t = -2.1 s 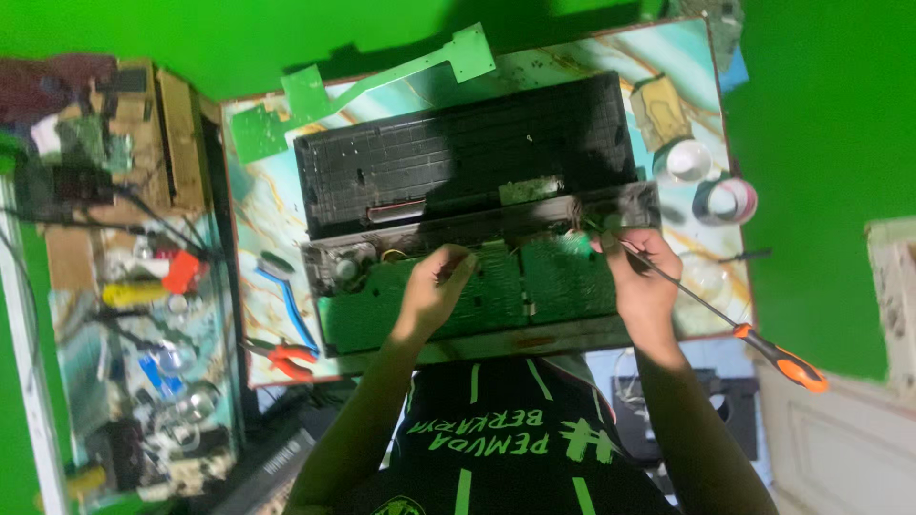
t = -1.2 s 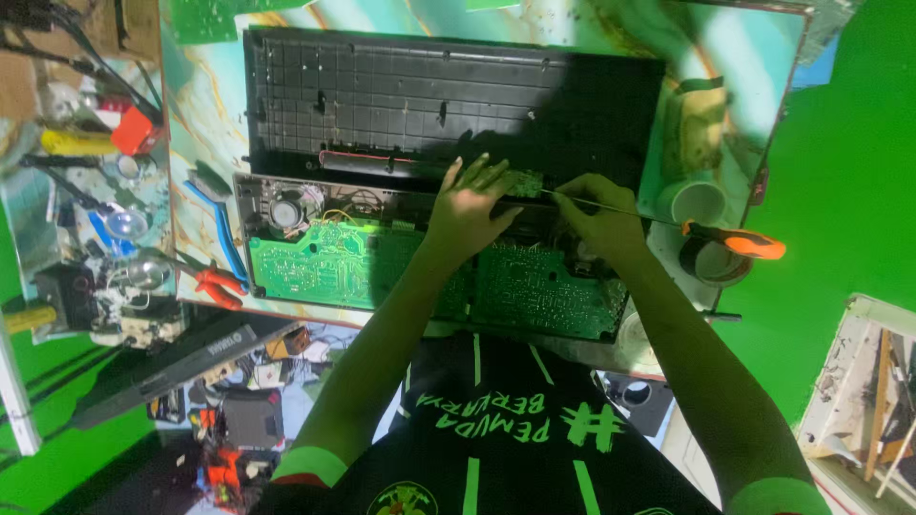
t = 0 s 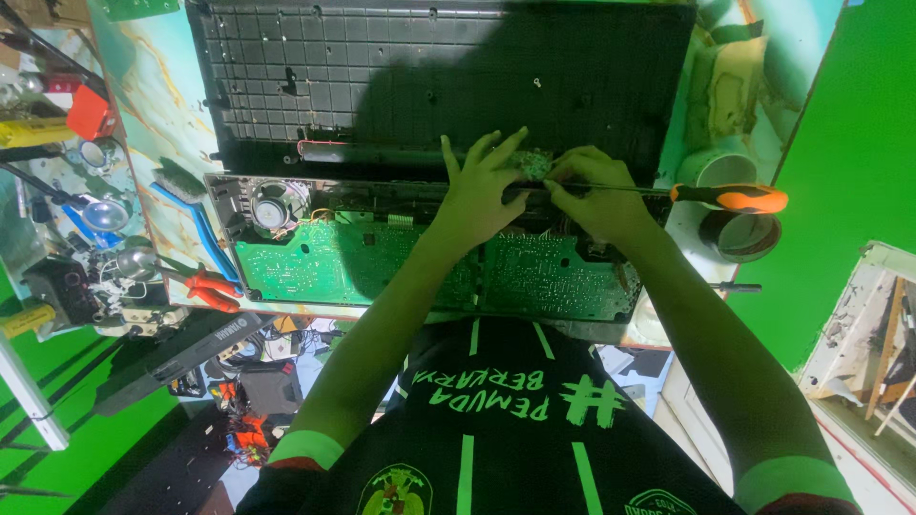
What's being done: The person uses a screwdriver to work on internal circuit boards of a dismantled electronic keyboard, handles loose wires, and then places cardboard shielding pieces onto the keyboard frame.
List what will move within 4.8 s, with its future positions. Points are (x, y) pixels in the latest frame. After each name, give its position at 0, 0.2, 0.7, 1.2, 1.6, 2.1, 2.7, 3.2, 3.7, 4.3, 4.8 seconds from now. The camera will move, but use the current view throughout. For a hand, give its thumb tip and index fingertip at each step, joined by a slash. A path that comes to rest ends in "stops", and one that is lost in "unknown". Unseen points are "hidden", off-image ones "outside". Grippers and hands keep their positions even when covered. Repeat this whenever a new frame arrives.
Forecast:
long screwdriver with orange and black handle: (676, 193) (674, 193) (671, 192) (661, 192) (638, 189) (656, 186) (667, 201) (656, 209) (652, 214) (641, 222) (649, 235)

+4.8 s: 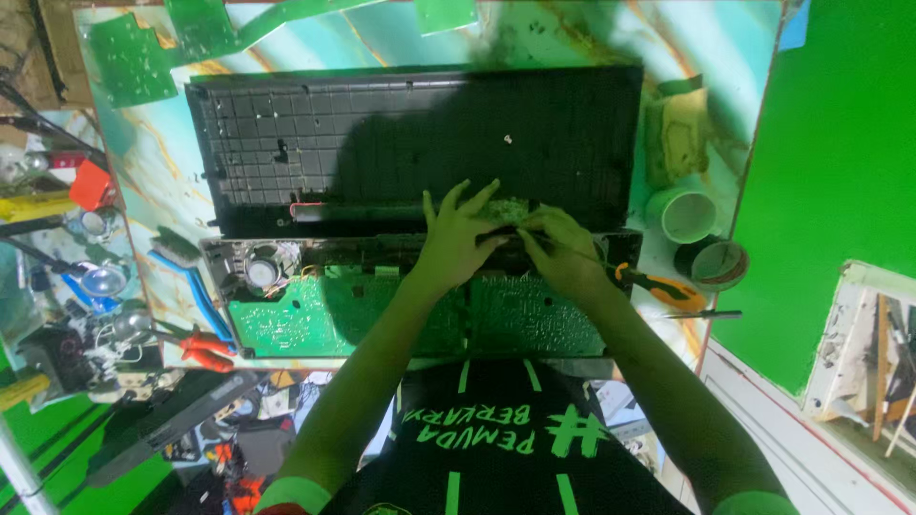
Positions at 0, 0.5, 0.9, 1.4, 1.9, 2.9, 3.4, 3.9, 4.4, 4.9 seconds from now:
long screwdriver with orange and black handle: (621, 272) (624, 268) (622, 263) (597, 271) (560, 267) (512, 240) (541, 254) (552, 254) (535, 263) (537, 289)
left hand: (503, 245)/(504, 224) (499, 245)/(497, 226) (501, 245)/(501, 230) (501, 247)/(503, 229) (501, 256)/(502, 215) (509, 250)/(525, 228) (529, 258)/(521, 232) (522, 256)/(530, 245) (525, 253)/(542, 233) (536, 279)/(545, 252)
right hand: (523, 233)/(528, 223) (522, 236)/(522, 225) (523, 235)/(527, 226) (517, 239)/(516, 230) (511, 240)/(506, 228) (578, 252)/(577, 215) (554, 290)/(556, 268) (549, 290)/(566, 260) (540, 290)/(542, 274) (546, 312)/(541, 283)

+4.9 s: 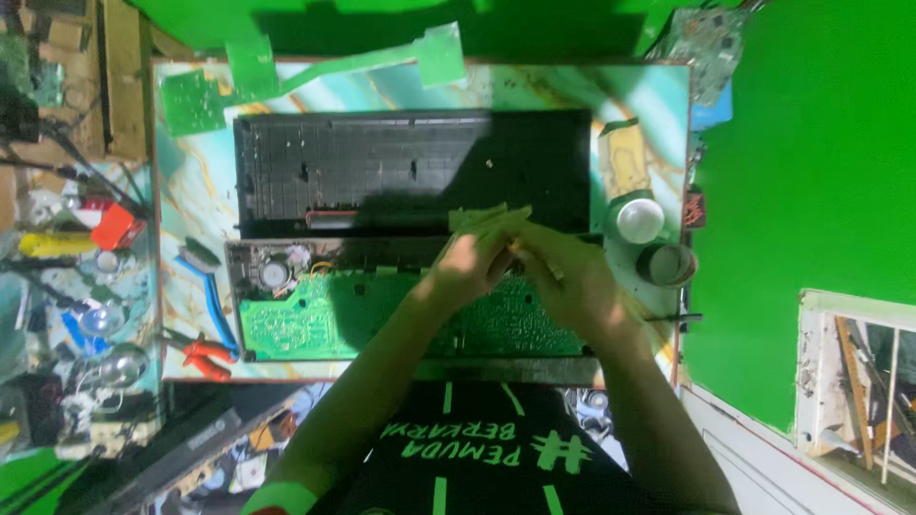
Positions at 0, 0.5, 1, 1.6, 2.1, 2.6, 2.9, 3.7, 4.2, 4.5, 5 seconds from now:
long screwdriver with orange and black handle: (512, 246) (514, 249) (515, 227) (500, 237) (498, 235) (510, 233) (502, 241) (498, 248) (499, 240) (505, 237) (505, 228)
left hand: (513, 251)/(518, 220) (513, 245)/(520, 223) (514, 230)/(517, 217) (496, 242)/(511, 214) (498, 240)/(507, 228) (511, 238)/(510, 214) (495, 229)/(507, 230) (492, 252)/(506, 238) (504, 251)/(505, 224) (498, 244)/(508, 222) (511, 235)/(522, 219)
right hand: (519, 256)/(513, 229) (515, 264)/(509, 233) (521, 250)/(517, 207) (504, 254)/(493, 216) (492, 247)/(482, 217) (502, 234)/(506, 215) (502, 251)/(500, 215) (481, 259)/(487, 237) (490, 248)/(493, 228) (517, 260)/(506, 229) (509, 234)/(504, 225)

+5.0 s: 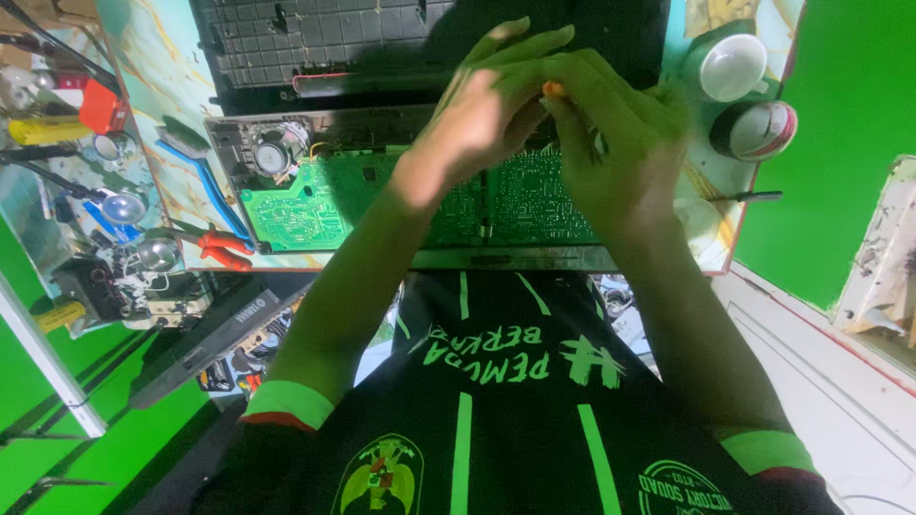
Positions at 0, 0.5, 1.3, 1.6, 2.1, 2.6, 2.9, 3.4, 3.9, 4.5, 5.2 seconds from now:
long screwdriver with orange and black handle: (552, 90) (570, 99) (565, 93) (571, 101) (565, 103) (554, 108) (574, 101) (525, 61) (459, 62) (455, 64) (457, 71)
left hand: (557, 100)/(574, 75) (562, 110)/(580, 88) (553, 100)/(560, 68) (561, 105)/(574, 79) (555, 112)/(568, 80) (558, 115)/(564, 85) (556, 105)/(570, 74) (509, 77)/(527, 66) (505, 74)/(484, 43) (492, 88)/(479, 46) (490, 89)/(488, 56)
right hand: (560, 99)/(555, 85) (579, 113)/(570, 83) (583, 116)/(564, 80) (563, 109)/(570, 100) (541, 110)/(554, 91) (555, 119)/(546, 97) (558, 112)/(561, 93) (612, 114)/(637, 62) (557, 79)/(558, 47) (536, 92)/(535, 49) (536, 69)/(536, 56)

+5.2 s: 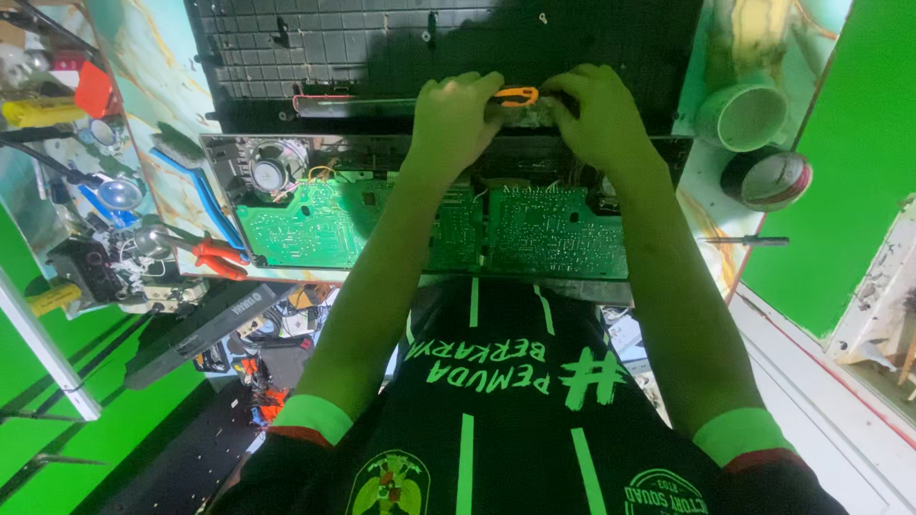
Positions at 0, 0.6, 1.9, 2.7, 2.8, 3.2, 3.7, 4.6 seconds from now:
long screwdriver with orange and black handle: (465, 97) (459, 84) (464, 368) (490, 398) (465, 402) (378, 402) (405, 316) (428, 276)
left hand: (498, 118)/(498, 85) (490, 116)/(507, 73) (480, 425)/(485, 404) (385, 467)/(385, 457) (362, 465)/(361, 457) (284, 442)/(284, 436) (317, 332)/(316, 325) (326, 301)/(324, 291)
right hand: (547, 104)/(548, 90) (547, 117)/(541, 86) (520, 379)/(520, 354) (547, 402)/(542, 378) (510, 411)/(510, 383) (401, 414)/(400, 401) (426, 339)/(427, 327) (445, 286)/(462, 276)

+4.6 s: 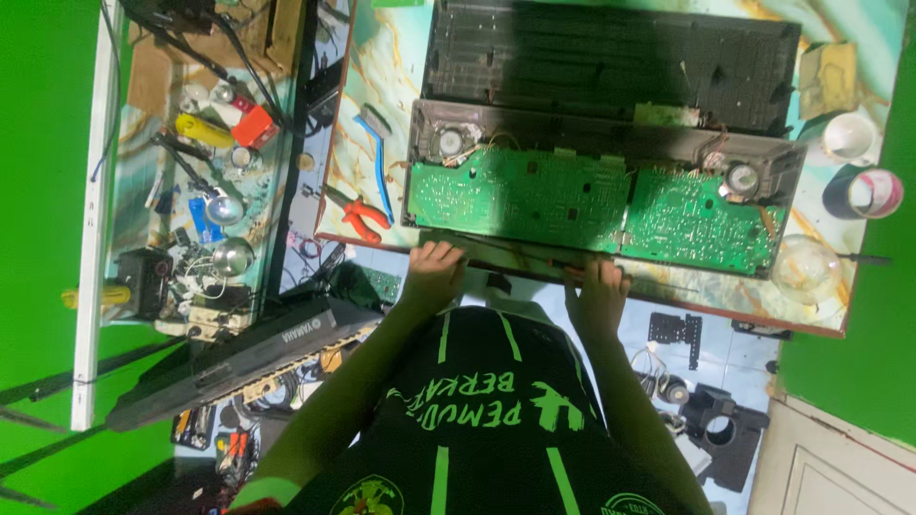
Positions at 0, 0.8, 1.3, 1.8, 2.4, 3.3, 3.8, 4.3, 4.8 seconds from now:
left hand: (461, 263)/(460, 253) (238, 163)/(246, 164) (183, 114)/(192, 114) (176, 88)/(150, 21) outside outside outside outside outside
right hand: (567, 275)/(587, 265) (455, 183)/(457, 175) (360, 163)/(366, 169) (342, 126)/(346, 58) outside outside outside outside outside

